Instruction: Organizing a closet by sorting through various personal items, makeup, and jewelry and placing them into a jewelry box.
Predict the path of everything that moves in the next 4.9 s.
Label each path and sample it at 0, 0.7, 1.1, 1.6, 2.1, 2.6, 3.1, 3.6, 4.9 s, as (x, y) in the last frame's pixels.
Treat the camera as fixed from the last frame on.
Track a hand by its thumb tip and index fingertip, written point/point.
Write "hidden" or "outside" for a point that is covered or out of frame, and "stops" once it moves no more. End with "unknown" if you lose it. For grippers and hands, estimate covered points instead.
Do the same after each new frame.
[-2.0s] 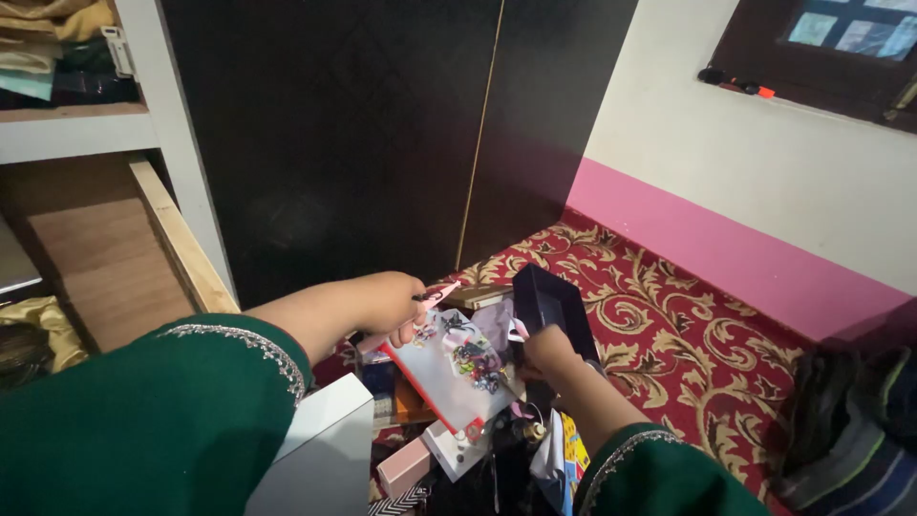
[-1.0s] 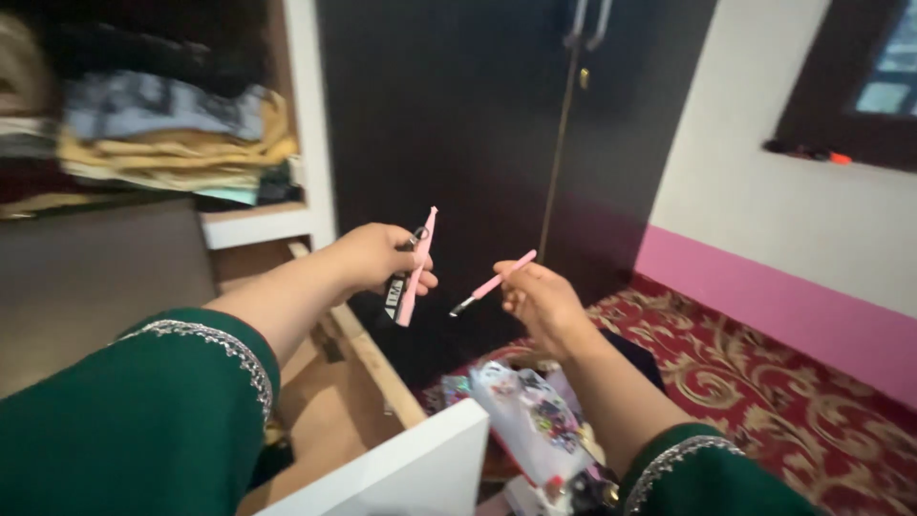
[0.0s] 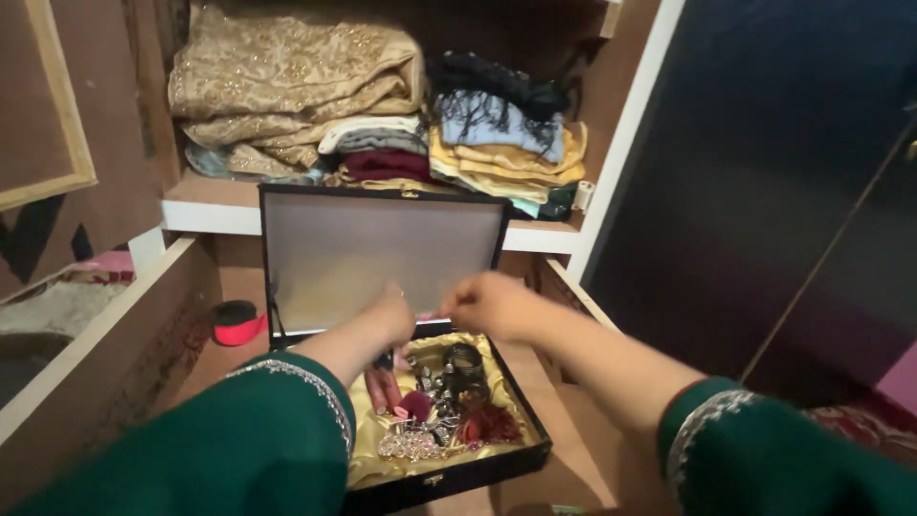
pink makeup stick and black tube bunch: (391, 360) (406, 422) (398, 424) (414, 428) stops
thin pink makeup brush: (434, 314) (434, 399) (432, 404) stops
left hand: (413, 333)/(393, 305) (434, 405)/(398, 424) (434, 386)/(403, 392) (478, 341)/(458, 334) (599, 347)/(592, 332) (749, 429)/(745, 408) (716, 468)/(705, 447) (726, 481)/(714, 458) (767, 438)/(752, 431)
right hand: (447, 323)/(441, 323) (467, 429)/(427, 420) (449, 425)/(471, 437) (481, 353)/(485, 353) (637, 347)/(626, 338) (785, 467)/(771, 455) outside outside (809, 472)/(811, 473)

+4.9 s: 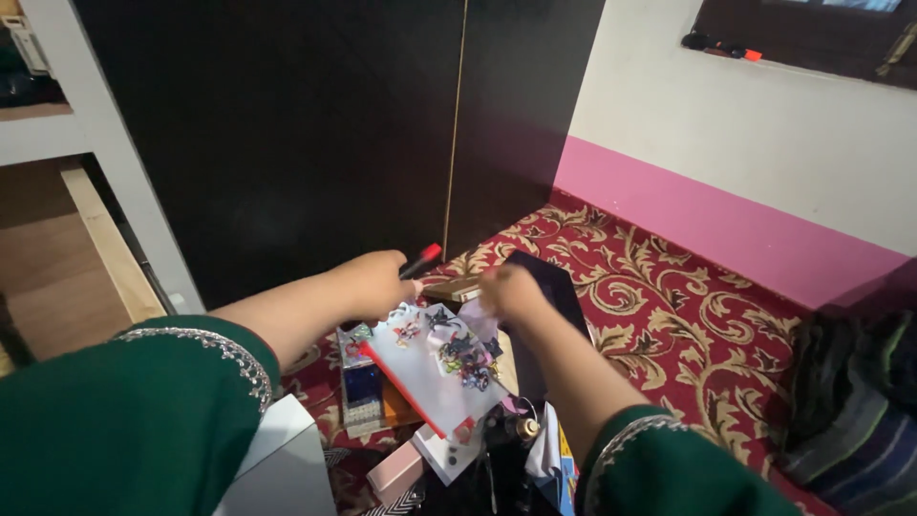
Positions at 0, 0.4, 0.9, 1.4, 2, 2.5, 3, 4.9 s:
black cosmetic tube with red cap: (420, 262) (409, 283) (415, 288) (398, 262) (185, 137) outside outside (33, 481)
left hand: (411, 289)/(405, 287) (389, 312)/(383, 329) (394, 313)/(388, 326) (393, 265)/(384, 265) (196, 180)/(197, 195) outside outside outside
right hand: (488, 289)/(491, 287) (485, 359)/(484, 355) (494, 360)/(498, 345) (439, 265)/(433, 267) (308, 141)/(299, 144) outside outside outside/(40, 439)

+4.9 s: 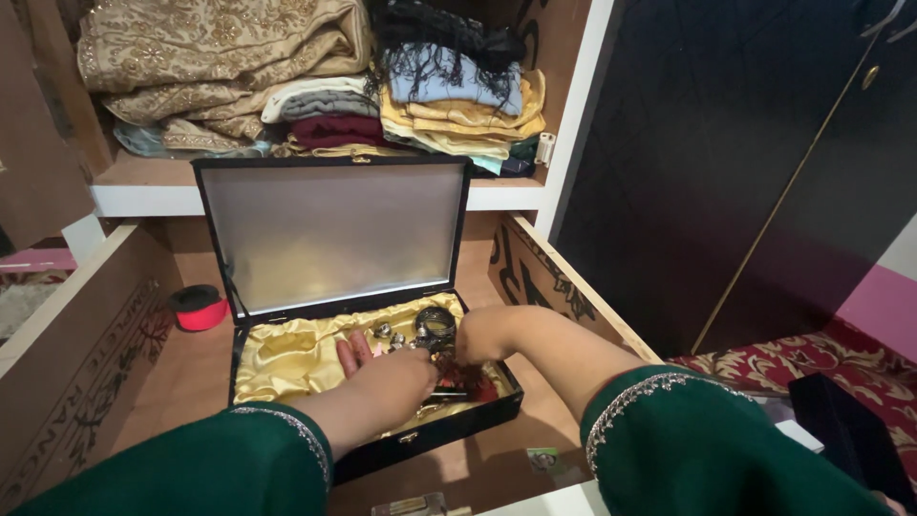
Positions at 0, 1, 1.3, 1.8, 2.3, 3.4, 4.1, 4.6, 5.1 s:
left hand: (414, 382)/(409, 389) (409, 393)/(427, 393) (413, 393)/(442, 382) (418, 405)/(440, 392) (433, 352)/(428, 330) (706, 361)/(707, 339) (822, 422)/(825, 410) (856, 492)/(864, 491) (844, 495)/(852, 499)
right hand: (464, 356)/(476, 368) (469, 374)/(445, 377) (493, 364)/(499, 374) (492, 387)/(497, 389) (453, 320)/(460, 318) (753, 380)/(750, 375) (906, 492)/(904, 494) (866, 498)/(857, 488) (849, 487)/(854, 492)

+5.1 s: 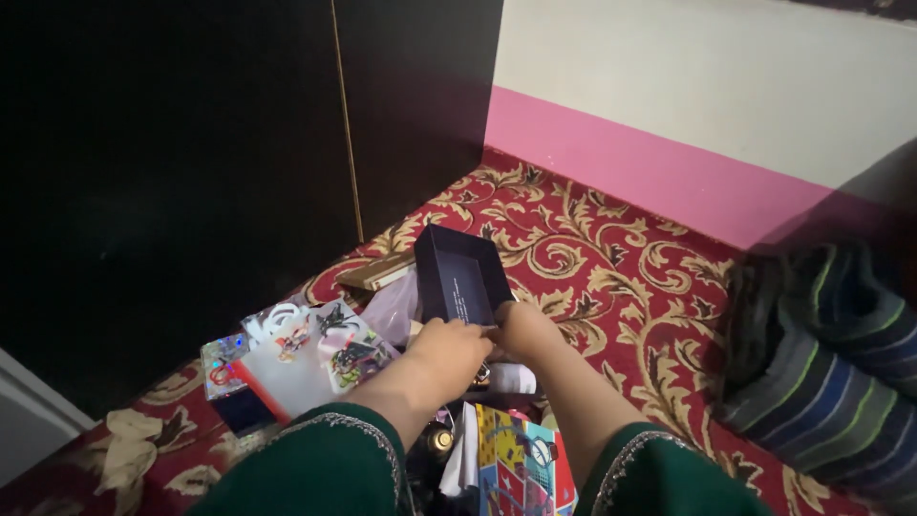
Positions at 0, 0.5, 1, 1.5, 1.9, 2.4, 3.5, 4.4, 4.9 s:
small peach-pink box: (494, 341) (497, 320) (500, 298) (508, 298) (411, 270) (182, 217) outside outside outside
small glass bottle with black label: (481, 373) (490, 362) (499, 351) (494, 343) (389, 270) (80, 199) outside outside outside
left hand: (472, 356)/(481, 353) (483, 351)/(481, 359) (492, 333)/(493, 342) (479, 327)/(483, 329) (370, 264)/(370, 258) (38, 195)/(39, 178) outside outside outside
right hand: (489, 331)/(497, 330) (494, 340)/(505, 331) (496, 294)/(508, 300) (496, 303)/(513, 299) (408, 251)/(417, 265) (171, 181)/(202, 208) outside outside outside

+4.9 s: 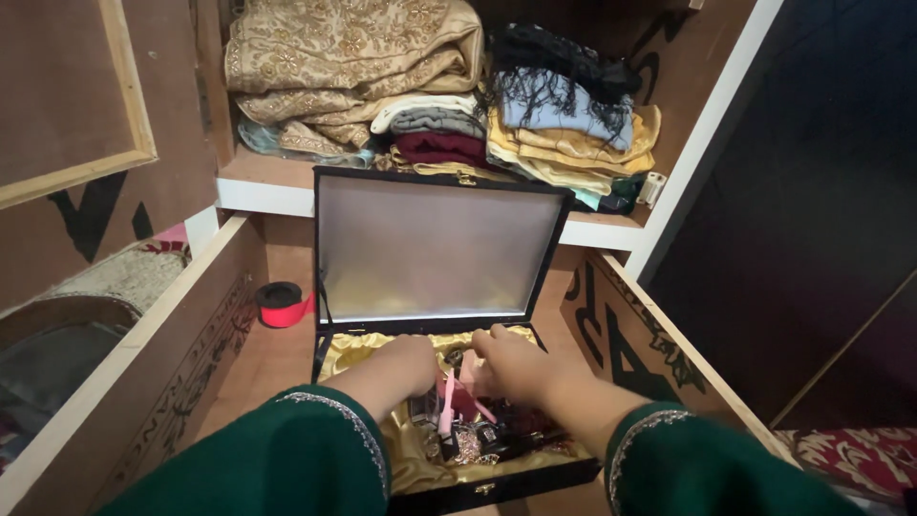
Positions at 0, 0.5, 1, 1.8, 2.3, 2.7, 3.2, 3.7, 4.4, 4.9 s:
small peach-pink box: (471, 371) (459, 365) (460, 361) (463, 352) stops
small glass bottle with black label: (424, 404) hidden hidden hidden hidden (462, 377) (480, 396) (473, 385) stops
left hand: (436, 387)/(427, 367) (432, 427)/(434, 371) (413, 405)/(419, 348) (428, 392)/(416, 337) (434, 402)/(422, 343) (460, 404)/(446, 343) (461, 429)/(462, 339) (436, 416)/(452, 404) (425, 405)/(422, 403) (431, 403)/(428, 394)
right hand: (476, 396)/(481, 359) (467, 381)/(473, 370) (481, 389)/(466, 373) (488, 377)/(473, 349) (486, 369)/(474, 369) (463, 354)/(469, 359) (458, 391)/(468, 370) (463, 417)/(483, 364) (468, 411)/(479, 392) (473, 402)/(483, 384)

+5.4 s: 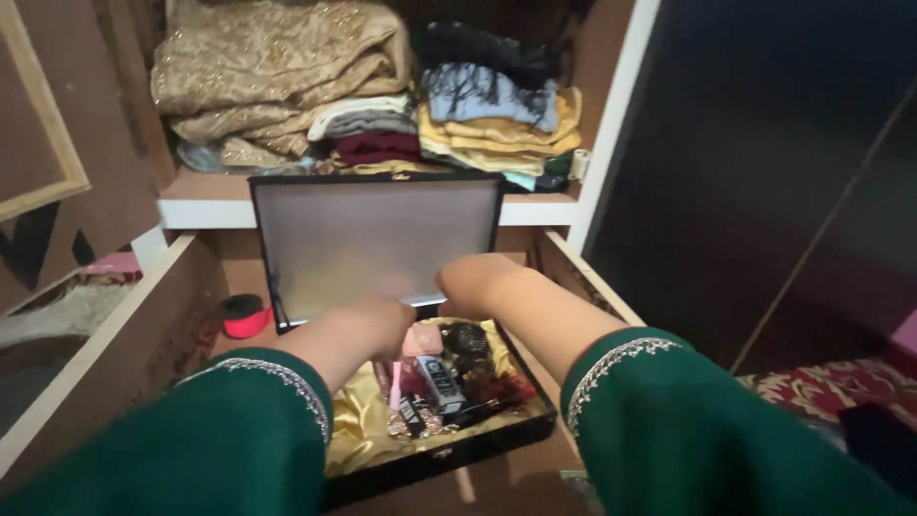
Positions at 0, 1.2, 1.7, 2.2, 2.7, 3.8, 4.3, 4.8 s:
translucent superhero pouch with red zipper: hidden (782, 469) (782, 469) (782, 469) (774, 455) (773, 417) (763, 420) (804, 357)
left hand: (396, 363)/(404, 335) (689, 339)/(696, 333) (745, 396)/(739, 389) (698, 440)/(699, 421) (701, 441)/(702, 426) (715, 389)/(719, 365) (736, 375)/(740, 377) (744, 322)/(754, 322)
right hand: (439, 311)/(460, 302) (782, 386)/(787, 384) (795, 433)/(792, 424) outside/(686, 483) (710, 492)/(706, 492) (786, 381)/(774, 379) (784, 375)/(789, 365) (809, 385)/(764, 394)

